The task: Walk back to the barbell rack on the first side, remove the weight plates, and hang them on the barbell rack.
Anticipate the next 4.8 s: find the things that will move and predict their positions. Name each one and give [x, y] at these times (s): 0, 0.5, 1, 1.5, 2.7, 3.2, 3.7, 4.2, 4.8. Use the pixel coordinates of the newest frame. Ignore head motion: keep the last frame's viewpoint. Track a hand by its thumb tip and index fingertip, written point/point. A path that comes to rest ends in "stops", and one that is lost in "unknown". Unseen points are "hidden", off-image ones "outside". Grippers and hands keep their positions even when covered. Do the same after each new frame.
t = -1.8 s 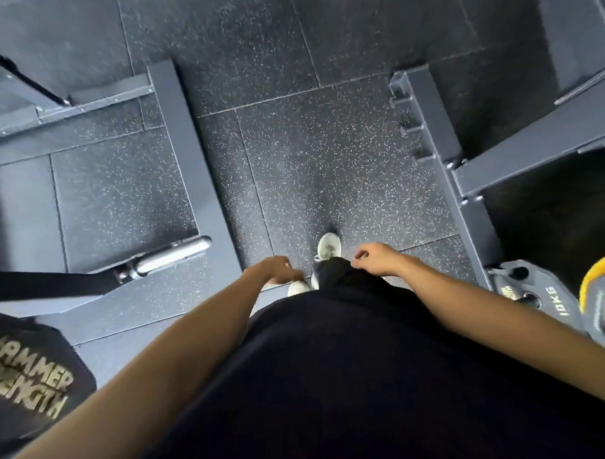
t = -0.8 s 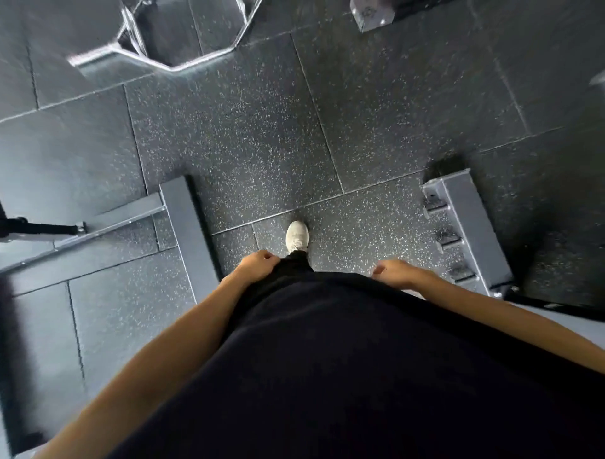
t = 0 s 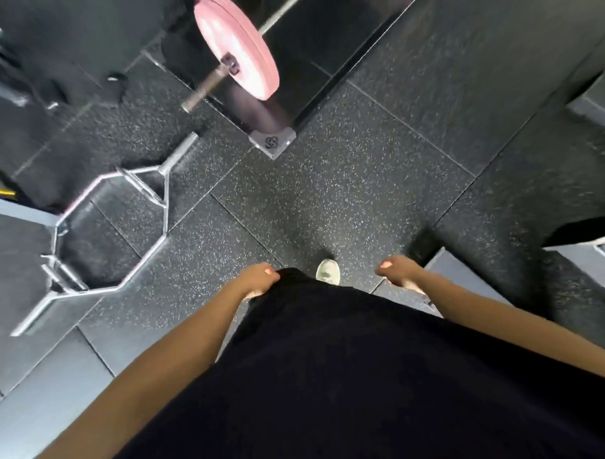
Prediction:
left hand: [276, 274]/[272, 276] [308, 106]/[301, 115] outside outside outside outside outside outside outside
right hand: [375, 272]/[379, 273] [396, 134]/[399, 143] [455, 28]/[453, 44] outside outside outside outside outside outside

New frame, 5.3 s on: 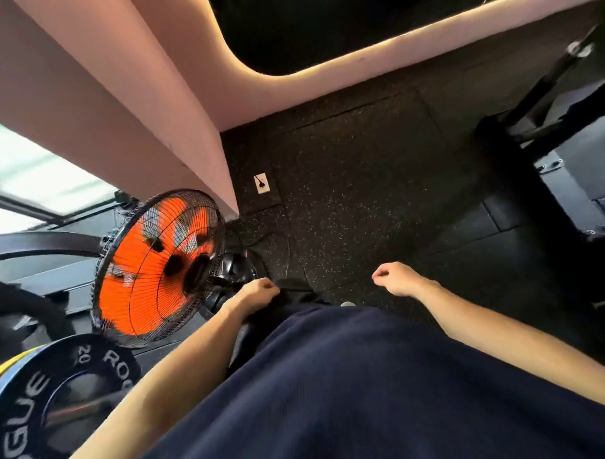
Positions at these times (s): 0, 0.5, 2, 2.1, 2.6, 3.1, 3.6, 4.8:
left hand: [277, 287]/[277, 289] [297, 165]/[291, 174] outside outside unknown
right hand: [375, 275]/[373, 277] [378, 172]/[376, 176] outside outside unknown

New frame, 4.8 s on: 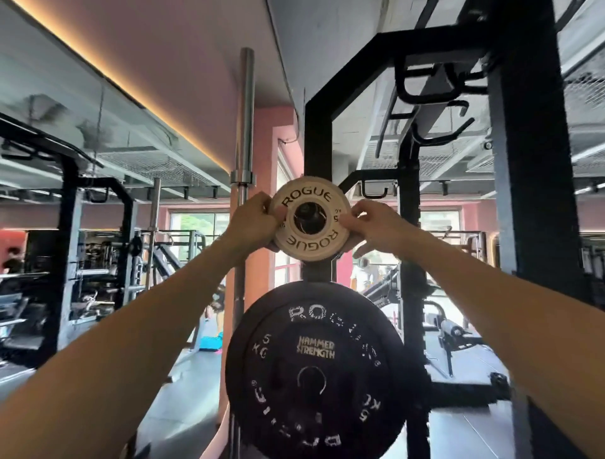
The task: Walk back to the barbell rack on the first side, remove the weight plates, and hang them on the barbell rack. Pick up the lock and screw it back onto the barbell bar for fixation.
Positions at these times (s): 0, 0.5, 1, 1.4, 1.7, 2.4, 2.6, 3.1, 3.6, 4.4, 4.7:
small white Rogue weight plate: [310, 219] [441, 243] hidden hidden hidden outside outside outside outside outside outside
left hand: [286, 208]/[280, 213] [391, 214]/[388, 213] unknown
right hand: [343, 220]/[349, 224] [497, 241]/[494, 245] unknown

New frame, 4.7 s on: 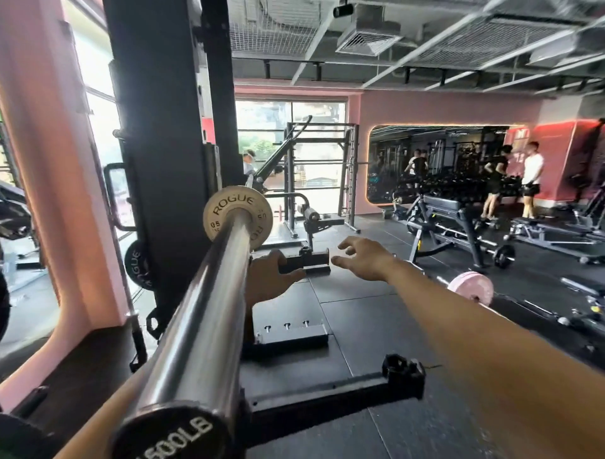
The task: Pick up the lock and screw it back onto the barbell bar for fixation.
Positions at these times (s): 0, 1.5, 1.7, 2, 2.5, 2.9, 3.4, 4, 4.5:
black barbell lock collar: [398, 367] [403, 368] [405, 364] [414, 352] [448, 339] [445, 338] outside hidden [191, 449]
left hand: [307, 271]/[286, 267] [411, 383]/[402, 376] [408, 380]/[400, 369] [423, 366]/[422, 356] [460, 330]/[427, 327] [440, 305]/[439, 361] outside/[358, 426] unknown
right hand: [332, 259]/[339, 249] [417, 367]/[414, 361] [418, 363]/[416, 362] [428, 350]/[429, 353] [473, 318]/[468, 334] [492, 318]/[472, 332] outside unknown

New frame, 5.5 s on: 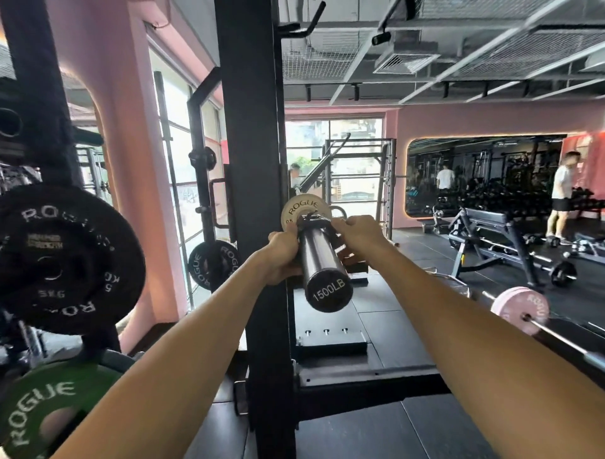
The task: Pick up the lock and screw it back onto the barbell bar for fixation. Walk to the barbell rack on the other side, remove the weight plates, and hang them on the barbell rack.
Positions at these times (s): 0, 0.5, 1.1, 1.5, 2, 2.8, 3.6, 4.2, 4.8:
black barbell lock collar: [317, 230] [310, 216] [307, 214] [304, 212] [309, 209] [308, 215] hidden hidden hidden
left hand: [295, 219]/[297, 238] [291, 209]/[290, 223] [300, 212]/[308, 223] [299, 214]/[310, 224] [322, 200]/[324, 207] [298, 229]/[294, 241] outside outside outside
right hand: [332, 219]/[334, 235] [319, 206]/[327, 223] [314, 208]/[308, 201] [315, 214]/[292, 199] [314, 216]/[320, 217] [322, 243]/[324, 243] outside unknown

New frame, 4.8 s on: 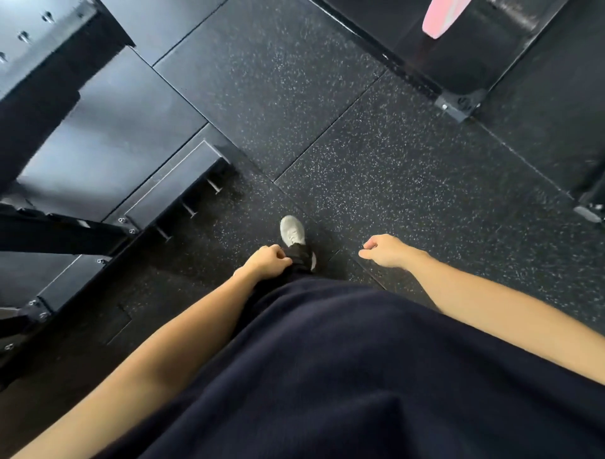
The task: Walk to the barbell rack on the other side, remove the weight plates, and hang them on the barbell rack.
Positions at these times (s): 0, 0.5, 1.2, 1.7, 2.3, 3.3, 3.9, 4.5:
left hand: [289, 258]/[284, 257] [257, 106]/[251, 116] outside outside outside outside outside outside
right hand: [358, 250]/[364, 246] [330, 84]/[336, 89] outside outside outside outside outside outside

